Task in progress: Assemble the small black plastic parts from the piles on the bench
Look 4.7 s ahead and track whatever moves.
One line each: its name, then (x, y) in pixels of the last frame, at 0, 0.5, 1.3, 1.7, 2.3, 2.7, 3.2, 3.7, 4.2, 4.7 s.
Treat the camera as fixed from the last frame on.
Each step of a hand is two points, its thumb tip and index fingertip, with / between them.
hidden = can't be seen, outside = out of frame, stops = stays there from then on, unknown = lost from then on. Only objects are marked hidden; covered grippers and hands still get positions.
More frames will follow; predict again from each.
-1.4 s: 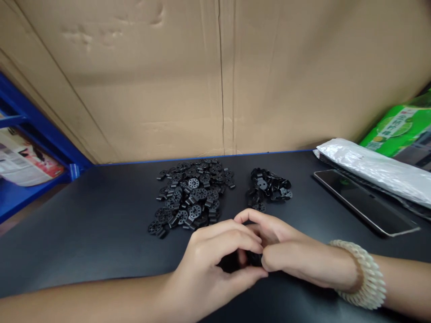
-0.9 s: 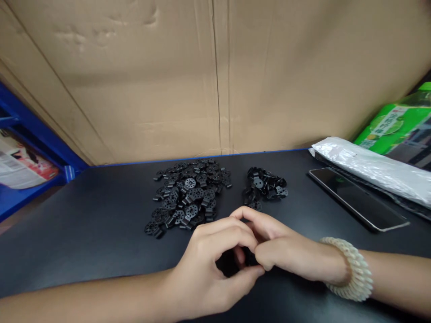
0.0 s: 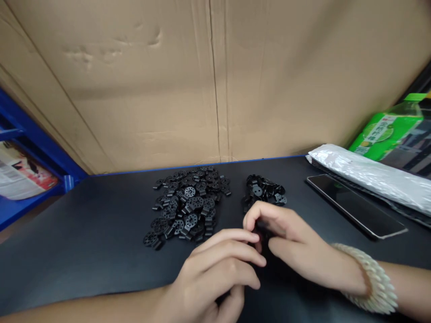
small black plastic disc part: hidden hidden hidden (195, 201) (251, 265) (253, 273) (258, 269) (266, 249) (269, 187) hidden
left hand: (238, 272)/(268, 292) (256, 295)/(277, 316) (202, 209)/(205, 199) (199, 204)/(205, 197) (253, 274)/(261, 261) (256, 286)/(263, 281) (252, 280)/(254, 280) (241, 278)/(260, 288) (251, 287)/(259, 253) (251, 287)/(264, 281)
right hand: (276, 248)/(254, 235) (264, 212)/(242, 210) (250, 267)/(259, 281) (247, 270)/(256, 287) (264, 283)/(242, 267) (264, 286)/(244, 265) (269, 282)/(238, 256) (275, 264)/(257, 243) (273, 189)/(263, 181) (279, 197)/(271, 227)

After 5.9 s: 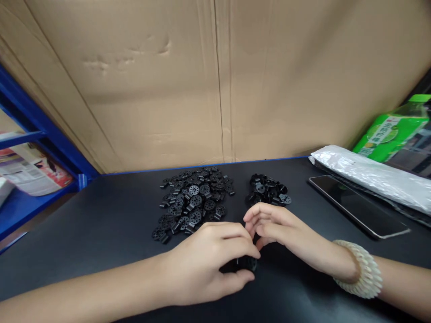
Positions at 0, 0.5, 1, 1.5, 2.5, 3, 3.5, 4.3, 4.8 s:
small black plastic disc part: (246, 262) (255, 260) (255, 258) (262, 228) (272, 186) hidden hidden hidden hidden
small black plastic disc part: hidden hidden hidden hidden hidden hidden (235, 217) (251, 250) (255, 258)
left hand: (252, 275)/(264, 264) (254, 264)/(266, 257) (258, 266)/(263, 256) (253, 259)/(263, 276) (252, 268)/(257, 266) (235, 237)/(238, 225) (235, 220)/(244, 211) (258, 261)/(263, 251) (263, 269)/(263, 263)
right hand: (255, 231)/(248, 224) (263, 273)/(244, 257) (262, 265)/(244, 258) (260, 275)/(250, 272) (273, 196)/(261, 179) (253, 237)/(253, 244) (247, 236)/(251, 244) (255, 264)/(243, 245) (264, 269)/(244, 251)

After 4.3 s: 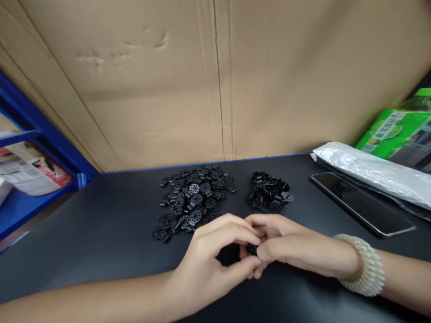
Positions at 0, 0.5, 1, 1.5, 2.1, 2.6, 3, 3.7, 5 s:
small black plastic disc part: (253, 249) (257, 258) (255, 257) (258, 246) hidden hidden hidden hidden hidden
small black plastic disc part: hidden hidden hidden hidden hidden hidden (225, 221) (242, 246) (246, 241)
left hand: (260, 260)/(265, 251) (265, 268)/(265, 262) (257, 263)/(265, 260) (235, 235)/(247, 242) (246, 270)/(272, 281) (252, 294)/(249, 239) (256, 294)/(265, 249) (241, 251)/(249, 246) (243, 252)/(248, 235)
right hand: (257, 263)/(245, 244) (266, 268)/(246, 250) (266, 266)/(246, 244) (277, 265)/(240, 231) (277, 189)/(263, 179) (263, 227)/(257, 235) (269, 224)/(269, 239) (274, 218)/(266, 242) (252, 229)/(244, 224)

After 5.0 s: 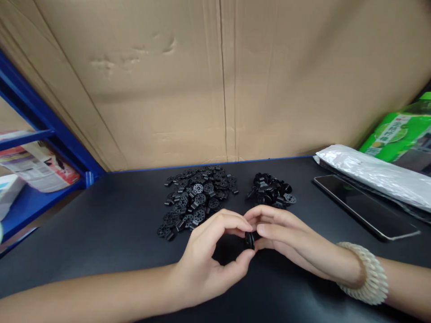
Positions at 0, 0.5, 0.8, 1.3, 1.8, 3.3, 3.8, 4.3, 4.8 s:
small black plastic disc part: (250, 240) (254, 247) (252, 249) (257, 253) (262, 250) hidden hidden hidden hidden
small black plastic disc part: hidden hidden hidden hidden hidden hidden (251, 244) (251, 231) (252, 239)
left hand: (246, 250)/(252, 233) (255, 254)/(265, 244) (262, 256)/(273, 248) (267, 262)/(279, 256) (251, 254)/(259, 254) (203, 214)/(205, 216) (257, 252)/(263, 237) (248, 243)/(253, 225) (254, 249)/(258, 236)
right hand: (255, 228)/(248, 223) (258, 259)/(241, 243) (263, 263)/(238, 243) (265, 264)/(244, 254) (269, 264)/(238, 235) (256, 248)/(258, 267) (250, 242)/(240, 245) (253, 236)/(234, 208) (250, 238)/(242, 237)

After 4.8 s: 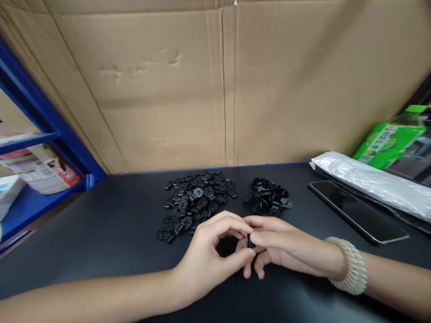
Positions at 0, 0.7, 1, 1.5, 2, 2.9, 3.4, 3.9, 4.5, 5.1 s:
small black plastic disc part: (250, 240) (253, 245) (254, 242) (255, 251) (252, 248) (257, 238) hidden hidden hidden hidden
small black plastic disc part: hidden hidden hidden hidden hidden hidden hidden hidden (245, 229) (248, 241)
left hand: (252, 250)/(256, 238) (259, 255)/(261, 248) (259, 254)/(261, 246) (249, 244)/(251, 245) (255, 260)/(259, 250) (237, 237)/(243, 242) (256, 287)/(270, 286) (207, 223)/(208, 226) (238, 233)/(250, 219) (252, 251)/(261, 234)
right hand: (248, 240)/(241, 239) (259, 258)/(235, 242) (264, 253)/(248, 240) (271, 263)/(247, 238) (262, 261)/(239, 242) (266, 258)/(236, 218) (279, 196)/(266, 174) (264, 249)/(248, 255) (253, 230)/(241, 226) (251, 252)/(240, 239)

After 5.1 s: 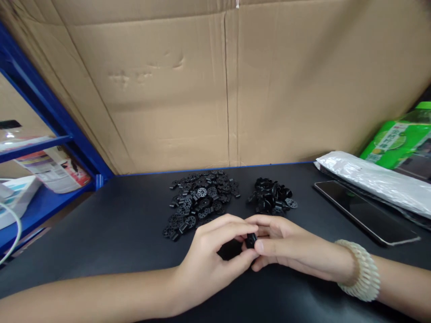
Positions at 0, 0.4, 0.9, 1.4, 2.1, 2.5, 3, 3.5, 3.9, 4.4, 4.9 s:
small black plastic disc part: (251, 240) (254, 246) (257, 248) (254, 248) (257, 256) (256, 245) (283, 192) (281, 196) hidden hidden hidden
small black plastic disc part: hidden hidden hidden hidden hidden hidden hidden hidden (221, 228) (234, 236) (253, 247)
left hand: (255, 249)/(264, 232) (255, 252)/(264, 241) (256, 255)/(267, 247) (253, 257)/(262, 249) (254, 260)/(263, 257) (237, 236)/(249, 242) (248, 261)/(270, 265) (253, 287)/(266, 278) (216, 252)/(220, 258) (239, 252)/(244, 247) (254, 252)/(263, 242)
right hand: (254, 250)/(243, 238) (260, 257)/(242, 239) (267, 262)/(248, 245) (266, 256)/(249, 246) (271, 269)/(249, 248) (261, 259)/(236, 225) (288, 203)/(278, 189) (286, 204)/(274, 194) (256, 258)/(245, 264) (253, 243)/(251, 250) (255, 248)/(244, 238)

